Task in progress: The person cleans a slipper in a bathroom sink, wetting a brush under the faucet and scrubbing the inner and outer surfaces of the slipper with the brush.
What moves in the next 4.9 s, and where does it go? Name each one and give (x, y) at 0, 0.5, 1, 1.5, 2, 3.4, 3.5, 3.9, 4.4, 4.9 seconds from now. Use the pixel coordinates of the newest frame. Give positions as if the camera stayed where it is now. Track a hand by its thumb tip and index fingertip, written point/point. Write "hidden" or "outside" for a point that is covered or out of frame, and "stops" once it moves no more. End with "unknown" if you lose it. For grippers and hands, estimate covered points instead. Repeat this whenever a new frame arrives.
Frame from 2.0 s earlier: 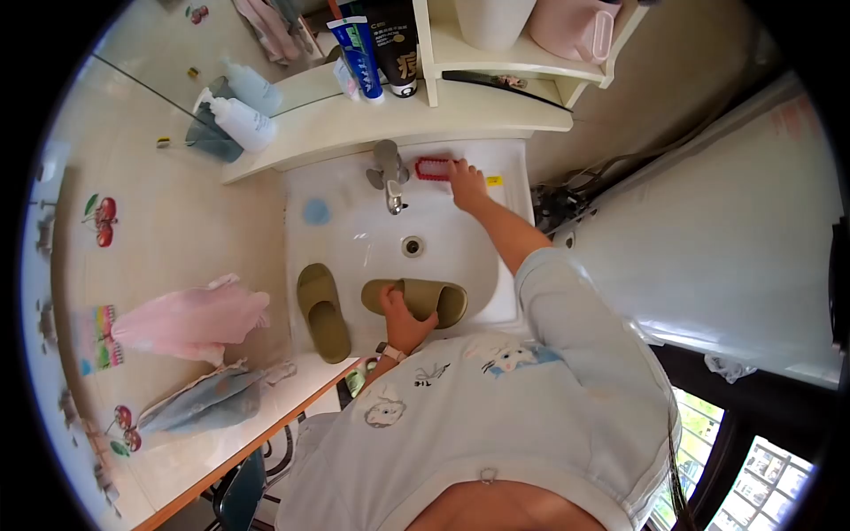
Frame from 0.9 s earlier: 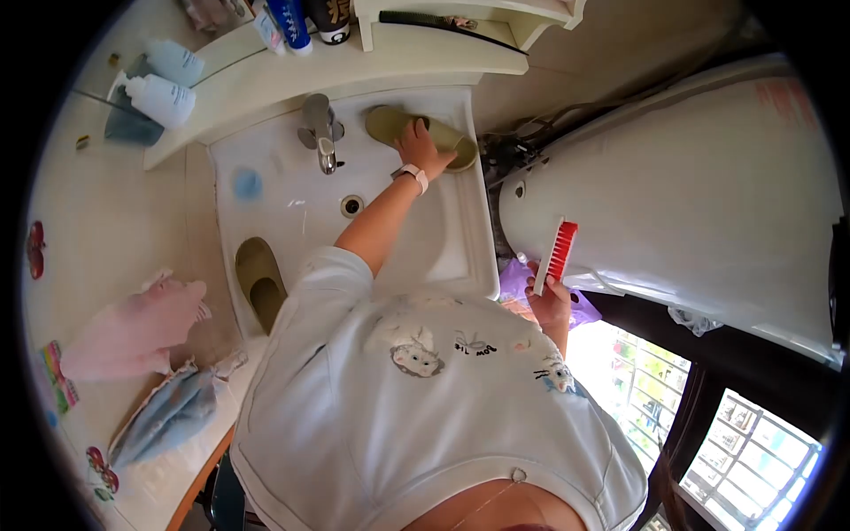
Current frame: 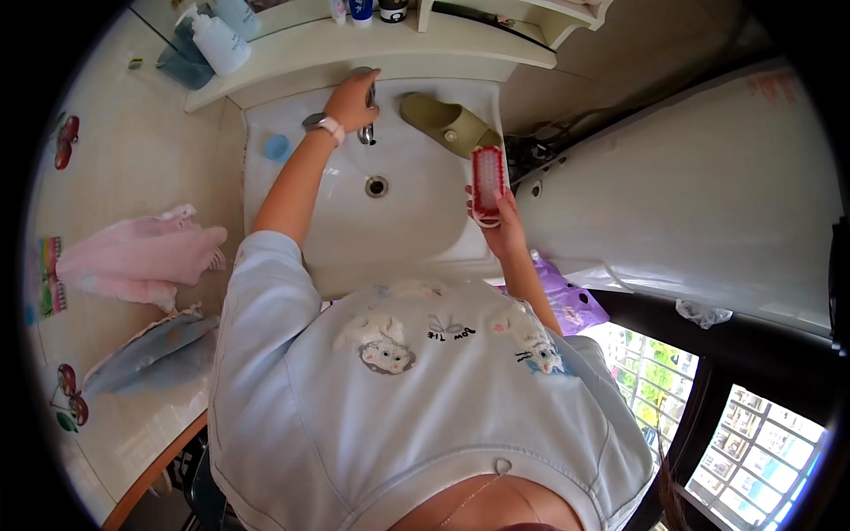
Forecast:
red and white scrub brush: (487, 183) (416, 192) (373, 173) (401, 212) (377, 214) (389, 201) (392, 197) (400, 197) (425, 205) (429, 212)
small bottle with blue cap: (275, 146) (277, 147) (309, 163) (320, 171) (345, 182) (314, 161) (298, 147) (275, 140) (271, 146) (271, 146)
left hand: (370, 106)/(375, 81) (294, 151)/(262, 146) (316, 172)/(300, 144) (320, 183)/(315, 149) (339, 197)/(347, 163) (328, 169)/(305, 150) (312, 153)/(288, 142) (289, 142)/(263, 123) (365, 135)/(374, 96) (298, 275)/(260, 256)
right hand: (500, 192)/(487, 179) (433, 195)/(414, 191) (386, 171)/(367, 170) (412, 205)/(409, 205) (394, 203)/(373, 208) (405, 196)/(379, 197) (406, 192)/(381, 192) (414, 192)/(388, 193) (440, 203)/(413, 202) (442, 210)/(418, 208)

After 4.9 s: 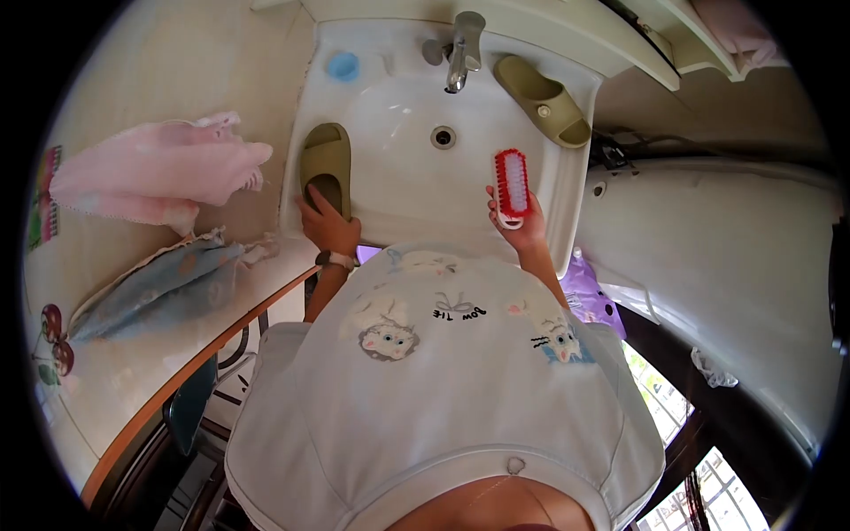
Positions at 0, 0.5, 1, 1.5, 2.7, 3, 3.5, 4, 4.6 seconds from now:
red and white scrub brush: (511, 186) (478, 61) (485, 46) (489, 47) (459, 173) (429, 187) (449, 202) (469, 185) (471, 199)
olive green slipper: (325, 174) (457, 144) (463, 116) (473, 112) (442, 206) (422, 208) (447, 232) (461, 227) (464, 241)
left hand: (347, 214)/(309, 184) (442, 176)/(442, 144) (430, 150)/(439, 120) (428, 123)/(451, 109) (416, 224)/(407, 187) (411, 227)/(382, 209) (425, 241)/(419, 220) (436, 233)/(425, 218) (442, 242)/(431, 226)
right hand: (526, 189)/(501, 178) (504, 59)/(477, 56) (510, 44)/(490, 47) (516, 45)/(492, 42) (464, 181)/(464, 156) (442, 207)/(437, 177) (461, 225)/(455, 195) (478, 201)/(482, 175) (471, 221)/(471, 191)

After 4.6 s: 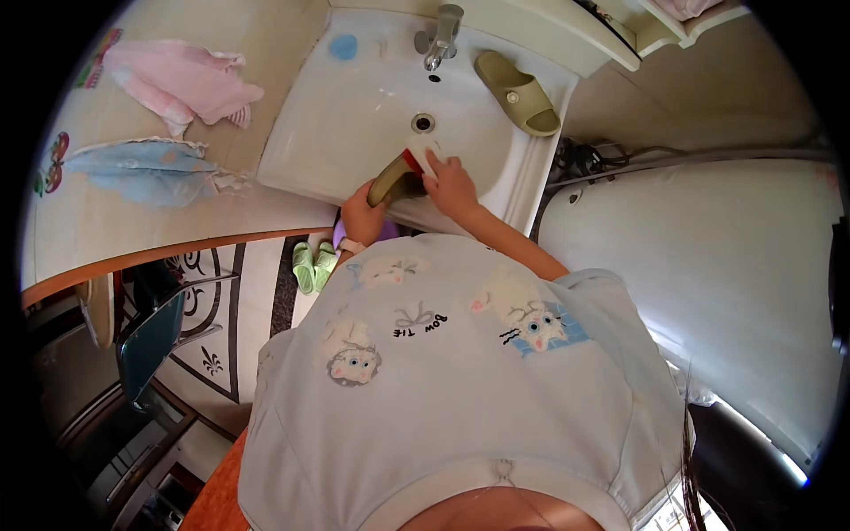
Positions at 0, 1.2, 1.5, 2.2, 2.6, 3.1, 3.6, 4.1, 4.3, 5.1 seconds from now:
red and white scrub brush: (420, 159) (399, 174) (423, 157) (432, 166) (441, 168) (436, 163) (404, 168) (451, 157) (413, 163) (418, 169)
olive green slipper: (397, 181) (412, 167) (405, 180) (411, 180) (410, 174) (385, 179) (386, 185) (404, 188) (397, 195) (401, 186)
left hand: (386, 196)/(379, 180) (390, 196)/(384, 179) (394, 194)/(386, 176) (400, 195)/(393, 178) (392, 194)/(383, 178) (360, 204)/(356, 193) (366, 204)/(359, 192) (372, 212)/(364, 194) (376, 212)/(367, 192) (386, 205)/(377, 185)
right hand: (417, 180)/(421, 153) (406, 204)/(398, 173) (425, 180)/(423, 152) (429, 181)/(434, 154) (438, 191)/(442, 166) (437, 170)/(443, 146) (415, 196)/(405, 166) (444, 159)/(452, 139) (417, 189)/(412, 160) (423, 187)/(421, 158)

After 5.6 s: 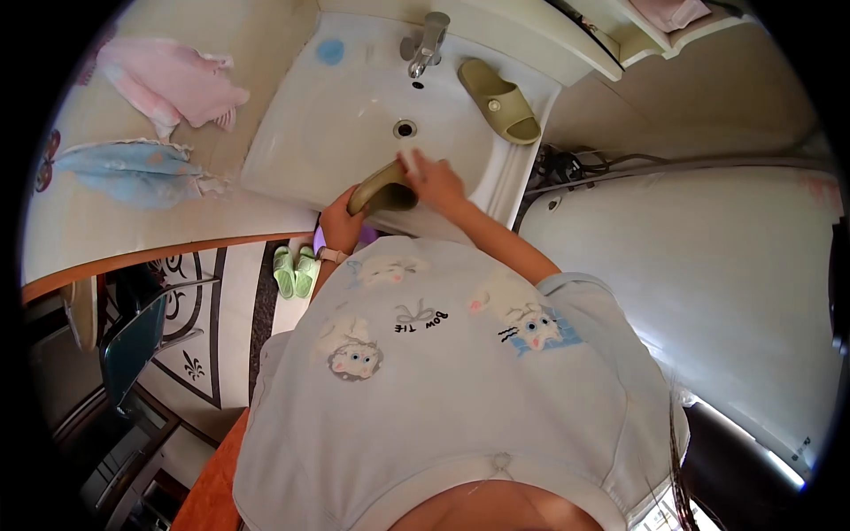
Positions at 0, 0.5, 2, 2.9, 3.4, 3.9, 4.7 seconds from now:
red and white scrub brush: (410, 166) (385, 175) (389, 157) (398, 158) (398, 168) (400, 161) (410, 150)
left hand: (366, 205)/(357, 186) (364, 200)/(356, 181) (367, 184)/(345, 164) (377, 184)/(359, 166) (365, 202)/(358, 182) (367, 207)/(357, 190) (355, 210)/(345, 192)
right hand: (412, 177)/(421, 155) (384, 203)/(384, 173) (396, 184)/(392, 153) (404, 186)/(402, 153) (399, 193)/(401, 161) (404, 183)/(408, 155) (408, 171)/(417, 147)

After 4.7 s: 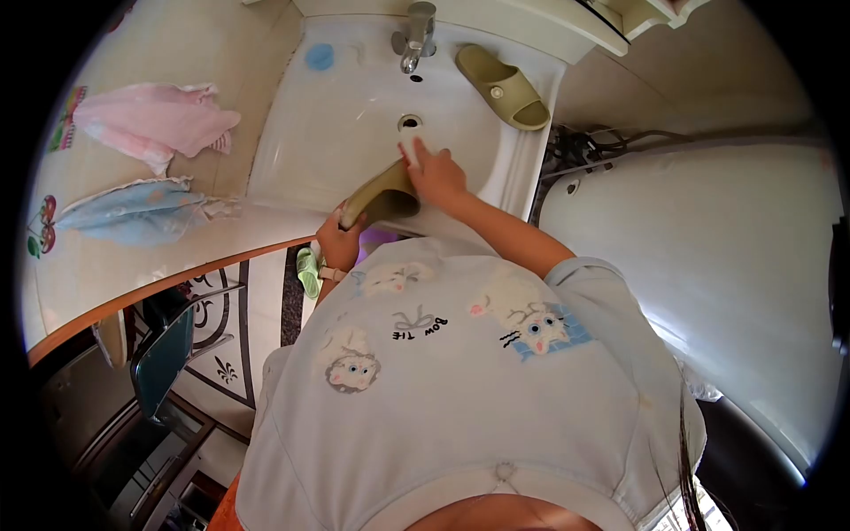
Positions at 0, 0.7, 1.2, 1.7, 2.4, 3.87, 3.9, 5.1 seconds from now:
red and white scrub brush: (412, 150) (416, 152) (412, 166) (371, 180) (384, 169) (418, 164) (431, 161) (396, 114)
olive green slipper: (384, 195) (378, 193) (378, 194) (396, 183) (374, 195) (389, 200) (393, 193) (399, 153)
left hand: (361, 217)/(349, 201) (356, 218)/(344, 204) (356, 209)/(345, 195) (367, 205)/(355, 188) (364, 204)/(353, 189) (371, 215)/(359, 198) (372, 213)/(360, 196) (381, 151)/(344, 98)
right hand: (411, 173)/(418, 146) (416, 169)/(423, 142) (419, 175)/(421, 151) (388, 204)/(382, 168) (396, 193)/(394, 162) (431, 169)/(436, 150) (434, 167)/(438, 151) (407, 130)/(378, 104)

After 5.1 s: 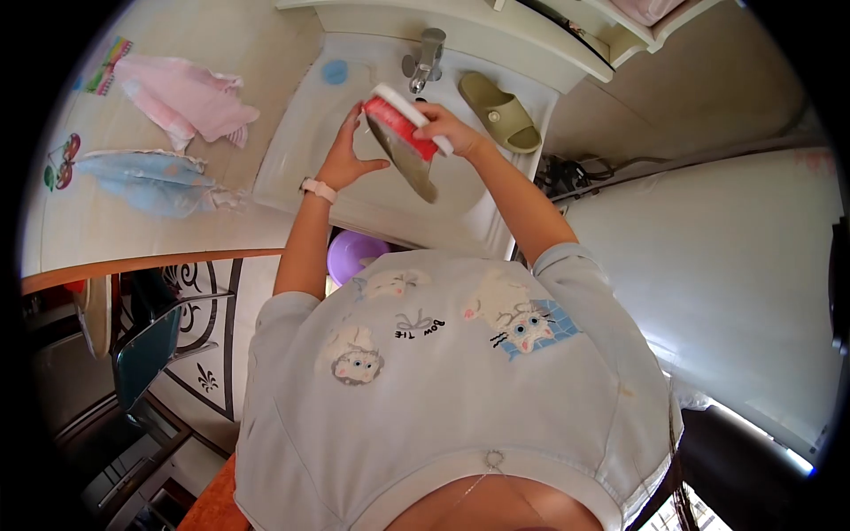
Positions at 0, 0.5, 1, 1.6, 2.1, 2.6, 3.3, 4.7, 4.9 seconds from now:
red and white scrub brush: (405, 122) (410, 139) (399, 182) (410, 180) (398, 189) (419, 184) (425, 189) (400, 184) (382, 175)
olive green slipper: (404, 159) (381, 172) (374, 183) (380, 187) (375, 188) (387, 188) (389, 191) (371, 180) (371, 192)
left hand: (387, 157)/(358, 106) (385, 194)/(370, 181) (378, 214)/(378, 205) (390, 214)/(382, 205) (392, 212)/(378, 206) (395, 212)/(380, 205) (402, 218)/(390, 205) (376, 199)/(365, 196) (388, 210)/(375, 204)
right hand: (414, 137)/(390, 113) (413, 155)/(407, 122) (405, 203)/(414, 172) (413, 201)/(420, 168) (402, 214)/(407, 176) (414, 188)/(423, 165) (418, 184)/(428, 168) (394, 188)/(407, 168) (379, 199)/(387, 166)

